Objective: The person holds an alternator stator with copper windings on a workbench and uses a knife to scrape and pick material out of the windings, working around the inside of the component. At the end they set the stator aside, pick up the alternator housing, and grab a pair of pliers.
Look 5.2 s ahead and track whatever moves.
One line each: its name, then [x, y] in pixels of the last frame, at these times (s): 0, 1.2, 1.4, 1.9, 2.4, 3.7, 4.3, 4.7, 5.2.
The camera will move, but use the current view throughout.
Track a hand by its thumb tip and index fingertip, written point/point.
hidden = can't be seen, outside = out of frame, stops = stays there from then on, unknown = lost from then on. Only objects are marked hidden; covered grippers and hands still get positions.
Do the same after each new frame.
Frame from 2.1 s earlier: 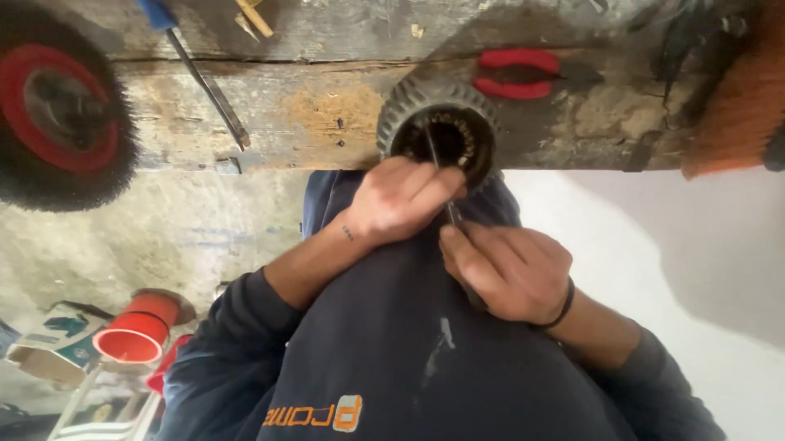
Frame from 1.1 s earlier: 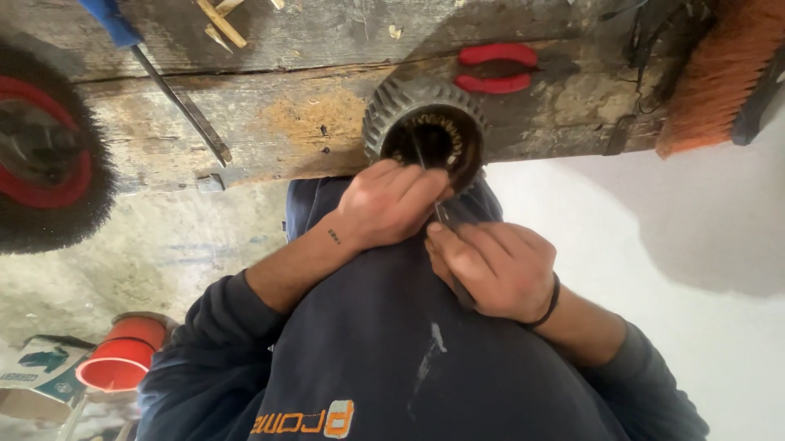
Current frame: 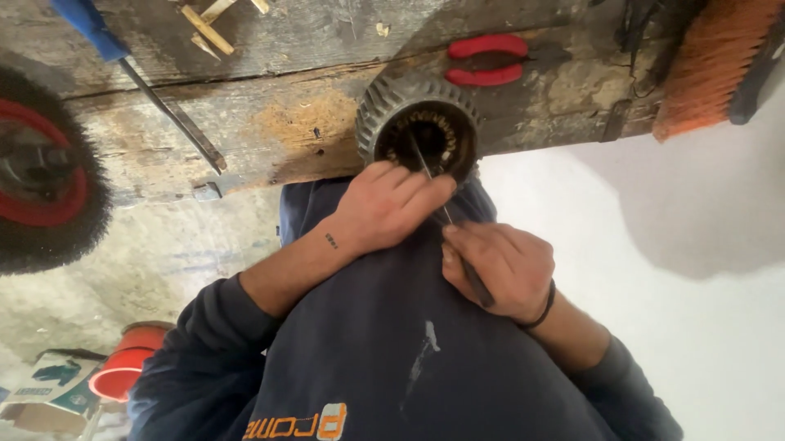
finned metal stator housing: [420, 131] [418, 129] [420, 131] [424, 130] [433, 129] [416, 133] [453, 124] [451, 126] [436, 121]
black-handled knife: [446, 220] [450, 213] [445, 206] [450, 220] [451, 215] [452, 205] [471, 210] [478, 202] [468, 200]
left hand: [430, 199]/[447, 180] [426, 191]/[443, 167] [426, 188]/[441, 158] [431, 199]/[448, 181] [431, 198]/[449, 181] [428, 194]/[443, 175] [404, 143]/[416, 116] [410, 138]/[422, 103] [395, 131]/[416, 98]
right hand: [443, 243]/[453, 232] [442, 232]/[450, 220] [439, 220]/[443, 204] [444, 240]/[454, 230] [439, 236]/[452, 229] [439, 224]/[450, 210] [466, 233]/[479, 225] [485, 227]/[489, 211] [468, 227]/[478, 194]

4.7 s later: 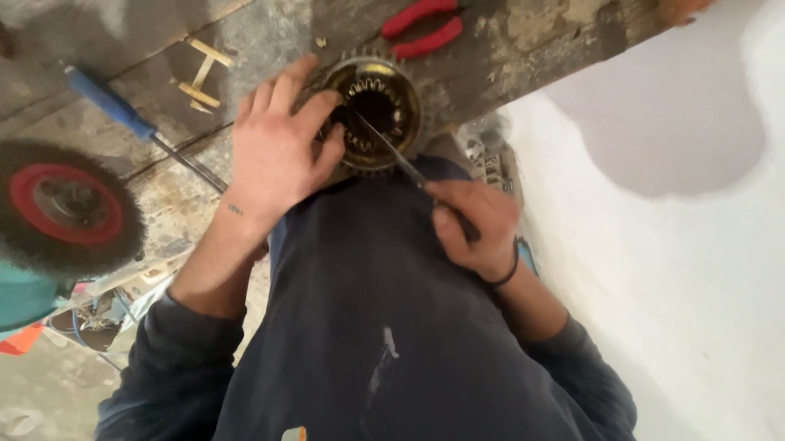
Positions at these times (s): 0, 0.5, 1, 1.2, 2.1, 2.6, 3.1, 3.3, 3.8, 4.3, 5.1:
finned metal stator housing: [373, 113] [359, 112] [356, 112] [357, 114] [345, 112] [330, 110] [320, 84] [321, 84] [347, 93] [350, 113] [350, 110]
black-handled knife: [421, 181] [403, 181] [397, 181] [397, 177] [377, 137] [347, 149] [374, 144] [384, 142] [408, 138] [414, 158] [418, 155]
left hand: [337, 135]/[334, 98] [323, 132]/[327, 95] [314, 115]/[316, 102] [310, 114]/[317, 99] [300, 115]/[311, 93] [289, 111]/[302, 89] [291, 120]/[299, 95] [278, 111]/[279, 79] [324, 138]/[310, 94] [328, 161]/[316, 108] [319, 161]/[317, 108]
right hand: [437, 207]/[434, 188] [414, 210]/[409, 173] [410, 210]/[406, 180] [412, 207]/[408, 178] [388, 159]/[380, 135] [371, 176]/[351, 150] [319, 135]/[329, 131] [316, 135]/[325, 133] [430, 167]/[425, 148] [435, 181]/[428, 164] [437, 173]/[429, 156]

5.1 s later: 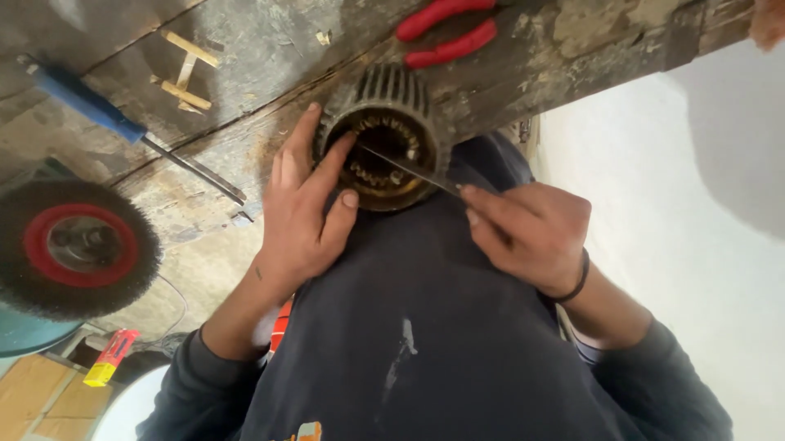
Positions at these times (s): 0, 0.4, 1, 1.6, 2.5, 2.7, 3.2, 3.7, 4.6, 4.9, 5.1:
finned metal stator housing: [384, 140] [384, 144] [382, 151] [388, 152] [392, 155] [394, 156] [392, 161] stops
black-handled knife: [456, 190] [457, 188] [427, 190] [462, 200] [439, 215] [439, 210] [436, 185] [405, 200] [452, 212] [441, 217] [422, 213]
left hand: [351, 195]/[348, 137] [349, 189]/[347, 140] [334, 191]/[342, 142] [341, 197]/[346, 163] [375, 222]/[373, 164] [377, 225]/[373, 166] [381, 229]/[381, 183] [381, 230]/[380, 193] [377, 228]/[380, 178] stops
right hand: [475, 208]/[469, 194] [477, 201]/[470, 187] [460, 215]/[430, 188] [477, 217]/[477, 199] [478, 246]/[444, 213] [492, 247]/[443, 212] [474, 217]/[453, 190] [448, 236]/[414, 199] [474, 237]/[465, 216] [467, 234]/[453, 212] [466, 240]/[428, 212]

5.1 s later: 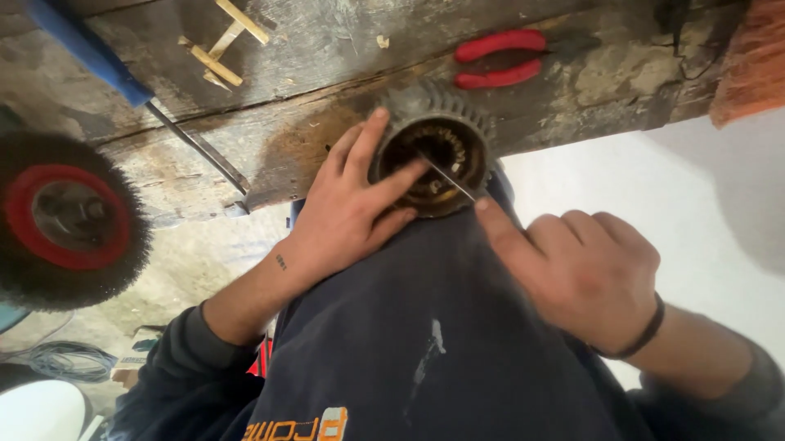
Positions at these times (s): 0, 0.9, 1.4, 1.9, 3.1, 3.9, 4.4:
finned metal stator housing: [433, 149] [434, 158] [442, 158] [432, 155] [419, 139] stops
black-handled knife: [477, 202] hidden hidden hidden [508, 202] [462, 193] [422, 201]
left hand: [410, 215]/[423, 164] [439, 188]/[441, 158] [453, 206]/[456, 194] [418, 178]/[405, 119] [391, 154]/[391, 126] [387, 155]/[388, 138] [389, 159]/[386, 139]
right hand: [517, 232]/[485, 202] [486, 235]/[473, 206] [466, 260]/[449, 219] [464, 236]/[439, 200] [530, 229]/[532, 202] [466, 220]/[472, 196] [420, 223]/[418, 208]

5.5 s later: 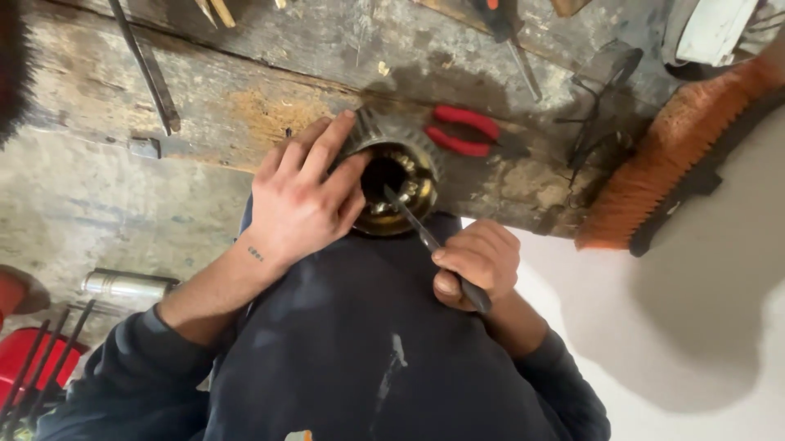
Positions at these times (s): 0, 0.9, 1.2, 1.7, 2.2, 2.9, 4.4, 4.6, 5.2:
finned metal stator housing: [390, 174] [378, 162] [377, 151] [378, 147] [366, 145] [370, 143] [377, 148] stops
black-handled knife: [435, 247] [476, 182] [481, 172] [409, 196] [387, 167] [380, 144] [418, 196] [415, 187] [388, 181]
left hand: [353, 182]/[363, 154] [345, 179]/[362, 145] [354, 183]/[366, 143] [365, 190]/[361, 150] [368, 198]/[357, 144] [363, 192]/[354, 176] stops
right hand: [433, 273]/[445, 252] [527, 212]/[523, 184] [532, 202]/[529, 173] [399, 224]/[419, 200] [394, 184]/[418, 157] [350, 138]/[372, 123] [419, 224]/[440, 197] [415, 214]/[437, 189] [378, 190]/[399, 168]

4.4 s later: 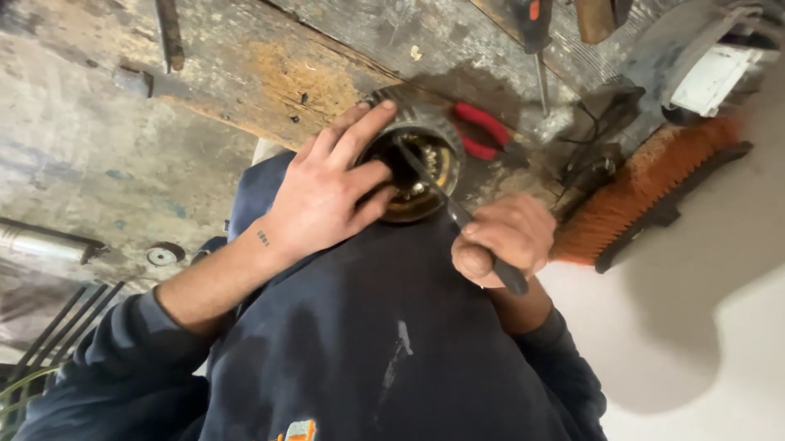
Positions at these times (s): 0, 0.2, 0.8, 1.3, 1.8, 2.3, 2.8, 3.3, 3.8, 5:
black-handled knife: [464, 220] [464, 212] [447, 205] [457, 191] [435, 207] [443, 201] [439, 212] [457, 232] [451, 221] [416, 217]
left hand: [385, 195]/[378, 182] [387, 197]/[378, 181] [391, 201]/[383, 183] [390, 199]/[381, 183] [388, 199]/[381, 182] [387, 195]/[380, 180] [386, 195]/[379, 179] [381, 192]/[386, 167] [367, 159]/[376, 133] [368, 164]/[381, 137]
right hand: [465, 249]/[481, 223] [466, 240]/[481, 216] [438, 213]/[458, 194] [453, 182]/[474, 169] [421, 228]/[442, 204] [430, 207]/[447, 190] [425, 223]/[443, 209] [451, 260]/[476, 240] [440, 248]/[467, 228] [401, 203]/[415, 196]

